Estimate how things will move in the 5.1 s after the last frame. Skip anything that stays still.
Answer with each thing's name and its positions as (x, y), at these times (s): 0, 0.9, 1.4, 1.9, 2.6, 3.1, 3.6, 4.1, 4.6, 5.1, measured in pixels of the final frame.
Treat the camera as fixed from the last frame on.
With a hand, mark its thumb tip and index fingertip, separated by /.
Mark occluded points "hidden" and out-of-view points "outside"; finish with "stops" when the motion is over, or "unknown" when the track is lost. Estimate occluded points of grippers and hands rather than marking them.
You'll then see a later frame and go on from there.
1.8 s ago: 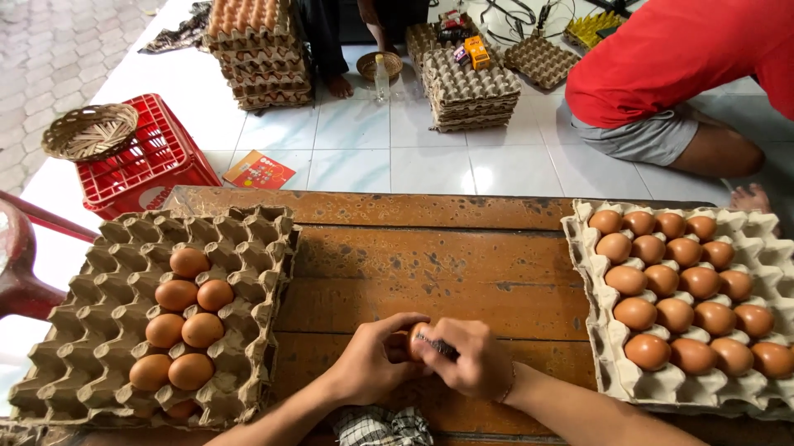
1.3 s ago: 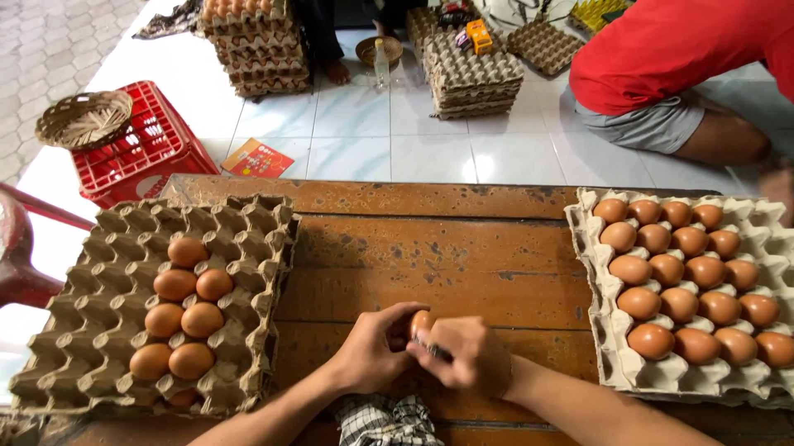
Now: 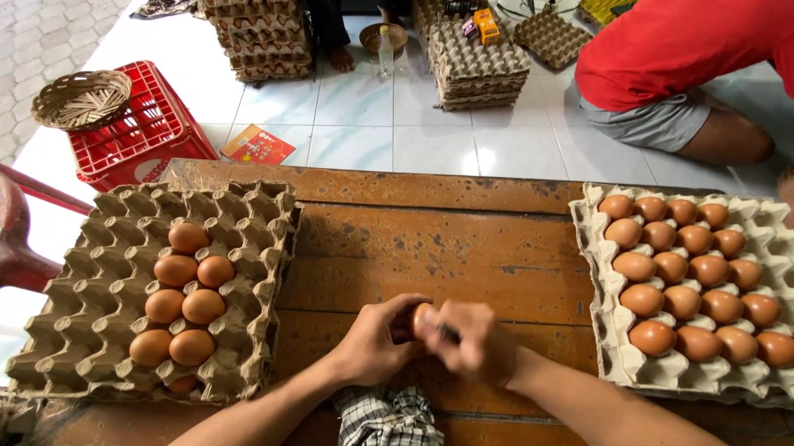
brown egg: (422, 318) (423, 317) (422, 319) (424, 320) (420, 320) (424, 325) (396, 281) (405, 271) (417, 297) (418, 265)
steel wool scrubber: (444, 332) (440, 331) (434, 331) (437, 335) (452, 305) (450, 303) (428, 333) (423, 395) stops
checkered cloth: (388, 419) (388, 419) (388, 419) (388, 419) (388, 419) (388, 419) (388, 419) outside (467, 273) (441, 277)
left hand: (432, 349)/(432, 305) (422, 342)/(427, 299) (425, 346)/(430, 302) (425, 346)/(430, 302) (436, 351)/(428, 297) (432, 352)/(432, 301) (411, 297)/(397, 257) (409, 279)/(413, 251) (425, 303)/(428, 286) (429, 274)/(422, 240)
right hand: (421, 330)/(431, 338) (411, 325)/(428, 336) (413, 329)/(431, 338) (411, 335)/(431, 341) (429, 308)/(435, 313) (432, 296)/(443, 309) (417, 338)/(432, 330) outside/(383, 437) (483, 258)/(487, 249) (439, 270)/(443, 264)

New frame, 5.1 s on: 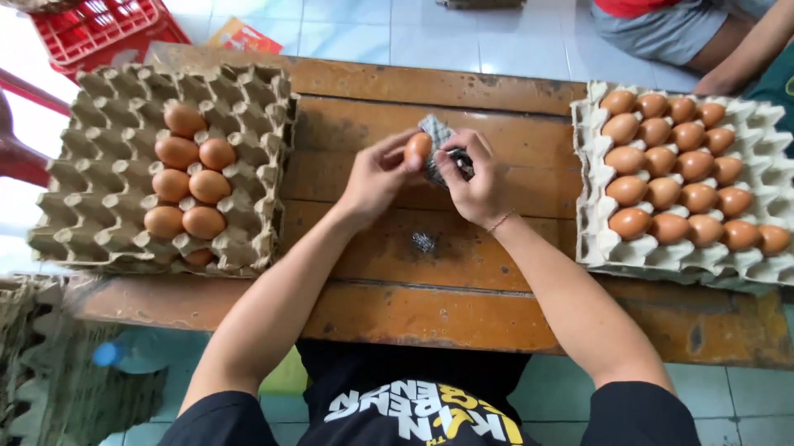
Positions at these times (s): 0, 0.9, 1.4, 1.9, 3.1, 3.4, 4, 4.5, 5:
brown egg: (418, 149) (414, 156) (420, 151) (418, 156) (424, 160) (420, 153) (419, 154) (425, 167) (421, 159)
checkered cloth: (442, 149) (435, 166) (444, 157) (438, 172) (450, 164) (448, 165) (446, 169) (447, 166) (439, 176)
left hand: (428, 156)/(422, 125) (422, 169)/(420, 138) (430, 172)/(422, 130) (426, 170)/(420, 133) (433, 174)/(428, 139) (435, 166)/(425, 137) (431, 168)/(423, 137) (435, 184)/(433, 143) (432, 178)/(431, 139)
right hand: (438, 153)/(442, 147) (423, 163)/(426, 158) (434, 150)/(430, 128) (425, 167)/(424, 151) (441, 147)/(436, 138) (440, 156)/(435, 133) (436, 160)/(432, 146) (439, 147)/(435, 142) (429, 168)/(434, 167)

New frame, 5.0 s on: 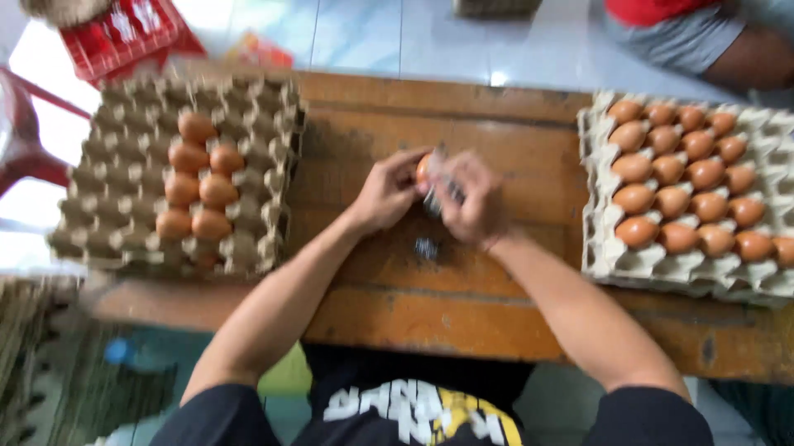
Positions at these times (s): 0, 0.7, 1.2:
checkered cloth: (443, 186) (457, 190) (463, 182)
left hand: (436, 188)/(436, 149) (432, 185)/(446, 157) (445, 167)/(439, 146)
right hand: (433, 178)/(438, 177) (453, 160)/(444, 153) (453, 161)/(452, 156)

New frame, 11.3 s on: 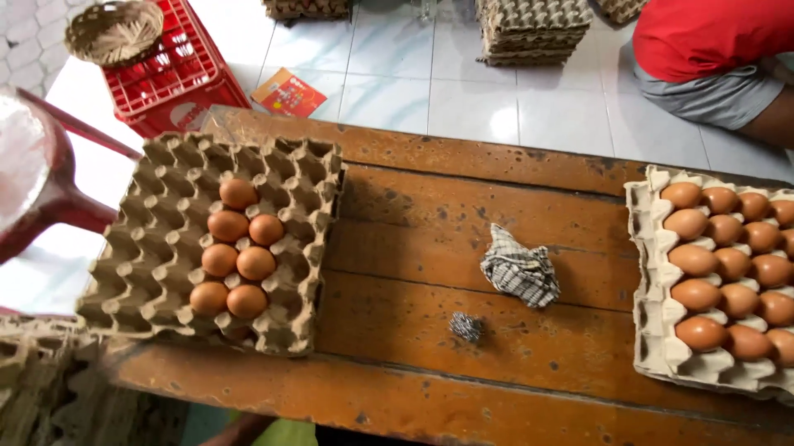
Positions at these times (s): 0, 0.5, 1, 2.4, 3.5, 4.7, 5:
brown egg: (266, 229) (266, 229) (266, 229) (264, 222) (260, 193) (438, 233) (447, 243)
steel wool scrubber: (466, 327) (466, 327) (466, 327) (466, 327) (466, 319) (489, 264) (495, 249)

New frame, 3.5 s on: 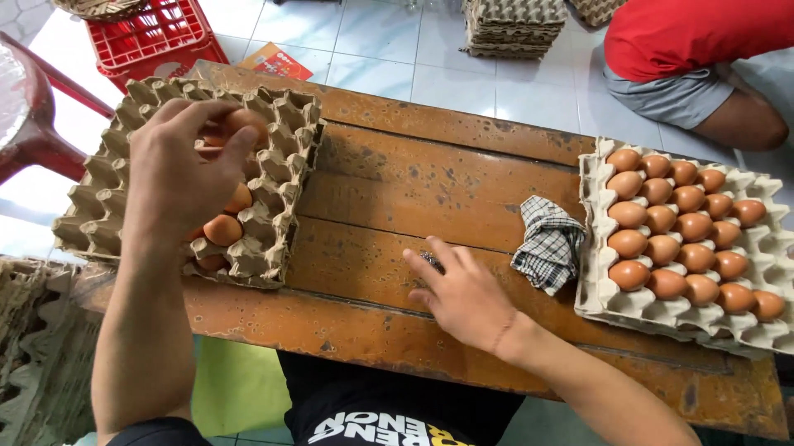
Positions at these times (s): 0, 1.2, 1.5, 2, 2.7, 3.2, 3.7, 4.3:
brown egg: (244, 129) (410, 189) (416, 196) (418, 202) stops
steel wool scrubber: (431, 263) (451, 209) (457, 194) (423, 200) (426, 191) stops
left hand: (256, 136)/(239, 116) (417, 204)/(407, 166) (422, 210)/(421, 169) (422, 219)/(422, 180) (420, 218)/(420, 183) (418, 219)/(420, 185) (416, 218)/(418, 184) (421, 221)/(413, 191)
right hand: (418, 289)/(408, 254) (486, 246)/(485, 233) (446, 204)/(460, 179) (423, 205)/(424, 193) (426, 195)/(423, 192) (429, 190)/(427, 185) (427, 192)/(428, 187) (427, 193)/(432, 190)

